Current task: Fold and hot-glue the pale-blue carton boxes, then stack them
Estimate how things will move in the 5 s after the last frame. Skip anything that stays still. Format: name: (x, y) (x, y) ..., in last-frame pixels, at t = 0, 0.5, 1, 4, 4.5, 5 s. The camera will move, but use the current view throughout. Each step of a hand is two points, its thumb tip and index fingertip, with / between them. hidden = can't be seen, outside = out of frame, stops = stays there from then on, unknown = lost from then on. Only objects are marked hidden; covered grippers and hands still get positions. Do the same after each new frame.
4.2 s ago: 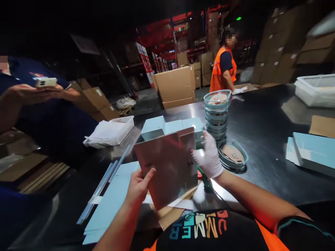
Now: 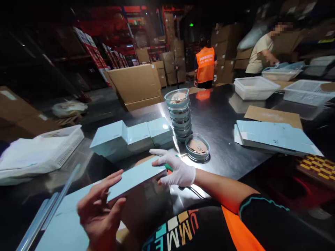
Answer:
green hot glue gun: (169, 168) (169, 168) (169, 168) (174, 144) (172, 155) (169, 167)
pale-blue carton box: (140, 195) (136, 186) (143, 164) (126, 190) (138, 184) (137, 188)
glass container with teal lid: (197, 148) (197, 148) (196, 141) hidden hidden hidden
right hand: (154, 194)/(152, 168) (157, 186)/(153, 144) (203, 135)/(201, 138) (174, 162)/(173, 149) unknown

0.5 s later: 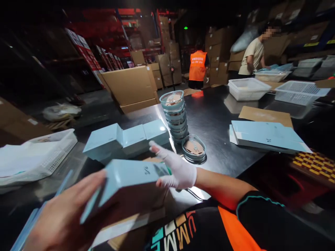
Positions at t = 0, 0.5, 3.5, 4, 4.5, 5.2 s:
green hot glue gun: (169, 169) (169, 169) (170, 145) (168, 156) (166, 168) (156, 191)
pale-blue carton box: (131, 190) (139, 166) (121, 194) (133, 187) (132, 191) (131, 191)
glass container with teal lid: (194, 149) (191, 142) hidden hidden hidden hidden
right hand: (152, 188)/(148, 146) (199, 135)/(197, 139) (170, 164)/(169, 150) unknown

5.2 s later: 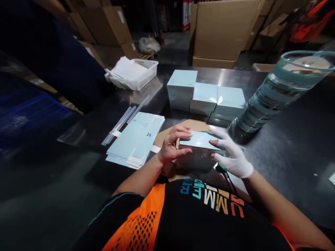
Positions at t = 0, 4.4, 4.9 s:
green hot glue gun: (220, 166) (224, 145) (226, 150)
pale-blue carton box: (199, 148) (222, 80) (222, 80)
pale-blue carton box: (136, 138) (187, 139) (200, 135)
left hand: (193, 152)/(190, 138) (172, 134)/(168, 120) (201, 136)/(192, 123)
right hand: (211, 153)/(209, 143) (221, 154)/(227, 142) unknown

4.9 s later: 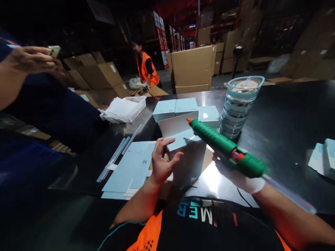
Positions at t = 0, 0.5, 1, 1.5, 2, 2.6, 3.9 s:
green hot glue gun: (210, 158) (211, 163) (213, 170) stops
pale-blue carton box: (184, 150) (186, 151) (190, 157) (191, 160) (191, 158) hidden (180, 157)
glass container with teal lid: (245, 87) (245, 87) (245, 87) (245, 87) (245, 87) hidden (182, 149)
left hand: (182, 150)/(174, 141) (183, 152)/(174, 142) (182, 151)/(175, 141) (184, 158)/(179, 148) (186, 163)/(189, 152) unknown

